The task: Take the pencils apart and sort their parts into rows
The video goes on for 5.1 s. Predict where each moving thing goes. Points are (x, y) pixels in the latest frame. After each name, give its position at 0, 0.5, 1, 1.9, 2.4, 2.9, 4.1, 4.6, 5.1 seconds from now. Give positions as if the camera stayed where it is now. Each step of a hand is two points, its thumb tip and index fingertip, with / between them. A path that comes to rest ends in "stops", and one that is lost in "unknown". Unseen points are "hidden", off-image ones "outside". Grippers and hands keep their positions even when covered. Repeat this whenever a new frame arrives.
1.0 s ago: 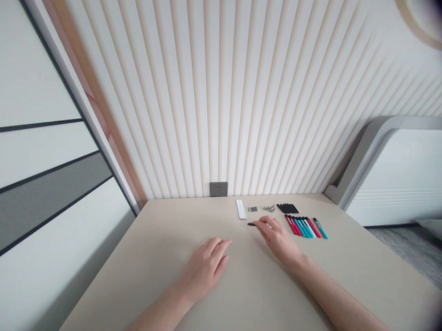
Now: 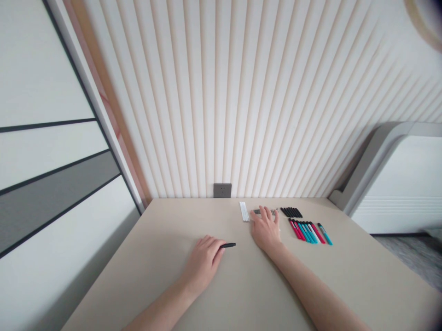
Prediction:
white ink refill: (247, 211) (247, 211) (247, 211) (247, 211) (247, 211) (247, 211) (250, 220) stops
right hand: (256, 221)/(252, 213) (258, 224)/(257, 228) (258, 227)/(256, 233) (245, 239)/(237, 233) (244, 242)/(236, 236) (241, 251)/(232, 246) (258, 228)/(259, 236) stops

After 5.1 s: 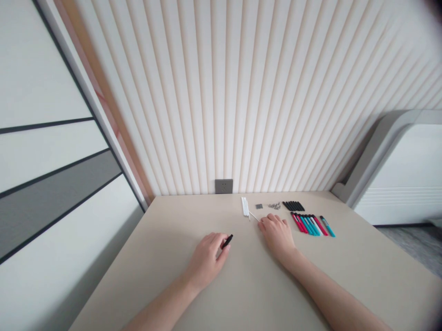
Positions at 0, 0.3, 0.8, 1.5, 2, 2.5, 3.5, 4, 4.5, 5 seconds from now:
black pen grip section: (227, 241) (227, 241) (228, 242) (230, 245) (228, 242) (222, 242) (221, 234) stops
white ink refill: (254, 217) (254, 218) (246, 217) (245, 230) (240, 231) (235, 239) (229, 245) (225, 258) (226, 262) (229, 255)
right hand: (263, 221)/(264, 227) (265, 223)/(264, 229) (250, 223)/(246, 222) (243, 236)/(241, 238) (245, 231)/(241, 225) (242, 235)/(240, 241) (234, 249)/(230, 258) (263, 217)/(258, 219) (280, 209)/(275, 204) (279, 208)/(275, 205)

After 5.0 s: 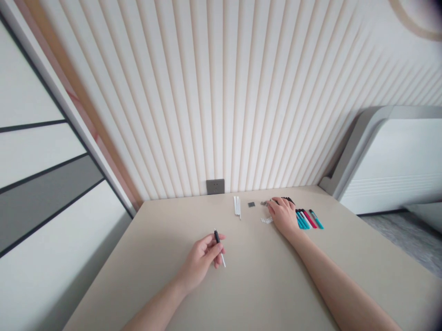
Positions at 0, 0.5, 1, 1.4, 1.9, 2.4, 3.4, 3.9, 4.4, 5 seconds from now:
black pen grip section: (217, 237) (222, 240) (228, 247) stops
white ink refill: (222, 258) (219, 267) (220, 271) (221, 275) (225, 275) (226, 271) (225, 272) (225, 274) (224, 277) (220, 278)
silver cone pen tip: hidden (255, 211) (232, 237) (232, 240) (229, 242) (228, 242) (228, 238) (229, 242) stops
left hand: (223, 243)/(225, 239) (227, 248)/(227, 247) (231, 257)/(229, 262) (231, 261)/(229, 265) (232, 260)/(223, 268) (233, 257)/(226, 266) (233, 256)/(229, 261) (233, 259)/(227, 264) stops
right hand: (271, 206)/(267, 203) (257, 212)/(256, 213) (235, 236)/(233, 237) (232, 239)/(230, 238) (231, 243)/(227, 243) (230, 242)/(223, 242) (232, 238)/(224, 237) (230, 241)/(225, 246) (231, 240)/(228, 246) (233, 235)/(229, 242)

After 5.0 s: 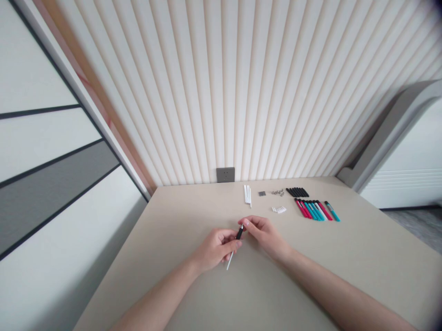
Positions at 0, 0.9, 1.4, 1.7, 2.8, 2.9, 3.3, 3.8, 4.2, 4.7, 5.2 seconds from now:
black pen grip section: (239, 234) (236, 228) (227, 225) (228, 227) (227, 234) (227, 234) (232, 230) (238, 224) (238, 225) (239, 229) (238, 229)
white ink refill: (230, 260) (231, 254) (236, 232) hidden hidden hidden hidden hidden hidden hidden hidden
silver cone pen tip: (242, 227) (239, 219) (221, 221) (220, 225) hidden hidden (223, 230) (230, 224) (231, 226) (232, 230) hidden
left hand: (243, 243)/(238, 250) (240, 234)/(237, 239) (234, 228)/(234, 227) (236, 231)/(234, 226) (238, 235)/(235, 238) (237, 234)/(235, 238) (235, 232)/(234, 232) (229, 225)/(232, 231) (231, 227)/(232, 236) (234, 230)/(235, 241) (234, 230)/(236, 234)
right hand: (243, 222)/(238, 228) (242, 221)/(237, 226) (236, 236)/(230, 234) (238, 232)/(236, 239) (240, 236)/(237, 240) (240, 236)/(237, 240) (241, 233)/(238, 234) (247, 227)/(244, 228) (247, 229)/(242, 226) (246, 226)/(245, 231) (250, 222)/(243, 215)

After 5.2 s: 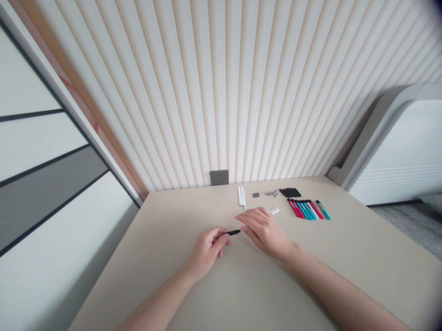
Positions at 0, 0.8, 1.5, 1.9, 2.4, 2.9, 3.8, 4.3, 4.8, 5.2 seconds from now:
black pen grip section: (233, 233) (223, 221) (215, 218) (210, 225) (213, 230) (208, 225) (207, 225) (208, 226) stops
white ink refill: hidden (236, 213) (219, 206) (211, 211) (219, 219) (210, 212) (209, 212) (211, 213) stops
red pen barrel with clip: (294, 209) (287, 200) (246, 215) (245, 228) (238, 235) (234, 231) (233, 228) (232, 226) (233, 228) (237, 231)
left hand: (229, 234)/(231, 237) (222, 225)/(221, 225) (217, 222)/(220, 223) (218, 226)/(218, 236) (227, 234)/(216, 239) (223, 231)/(213, 234) (222, 229)/(212, 233) (223, 229)/(214, 233) (223, 230)/(213, 234) (227, 234)/(215, 236)
right hand: (245, 225)/(238, 219) (290, 201)/(289, 204) (251, 220)/(242, 210) (242, 232)/(235, 222) (238, 240)/(230, 225) (269, 209)/(269, 211) (248, 225)/(245, 226) (248, 224)/(246, 226) (246, 227)/(243, 227) (248, 225)/(240, 220)

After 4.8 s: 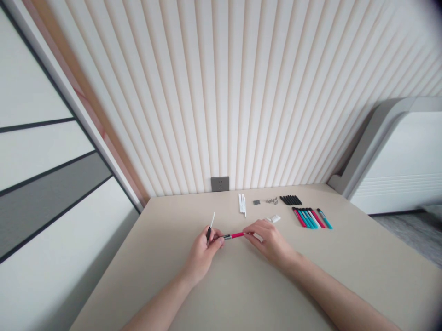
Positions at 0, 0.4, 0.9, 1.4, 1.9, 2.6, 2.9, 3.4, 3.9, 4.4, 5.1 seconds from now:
black pen grip section: (209, 234) (211, 235) (222, 246) (224, 251) (264, 227) (252, 231) (251, 231) (250, 234) (248, 238) (247, 234) (245, 231)
white ink refill: (212, 221) (213, 222) (231, 237) (232, 249) (255, 220) (241, 228) (241, 229) hidden hidden hidden hidden
red pen barrel with clip: (233, 236) (237, 239) (241, 258) (242, 258) (223, 231) (223, 228) (224, 229) (232, 235) (232, 238) (230, 235) (228, 233)
left hand: (223, 238)/(214, 242) (227, 242)/(215, 244) (236, 256)/(231, 252) (238, 255)/(242, 246) (222, 237)/(226, 234) (217, 231)/(221, 228) (218, 232)/(224, 229) (225, 238)/(227, 233) (225, 238)/(226, 237) (224, 237)/(225, 235) (222, 236)/(223, 234)
right hand: (246, 235)/(243, 235) (248, 233)/(240, 227) (231, 250)/(225, 250) (229, 252)/(225, 250) (263, 231)/(255, 224) (255, 234)/(245, 228) (254, 233)/(244, 228) (250, 236)/(242, 226) (247, 235)/(243, 239) (250, 229)/(248, 243) (249, 234)/(245, 227)

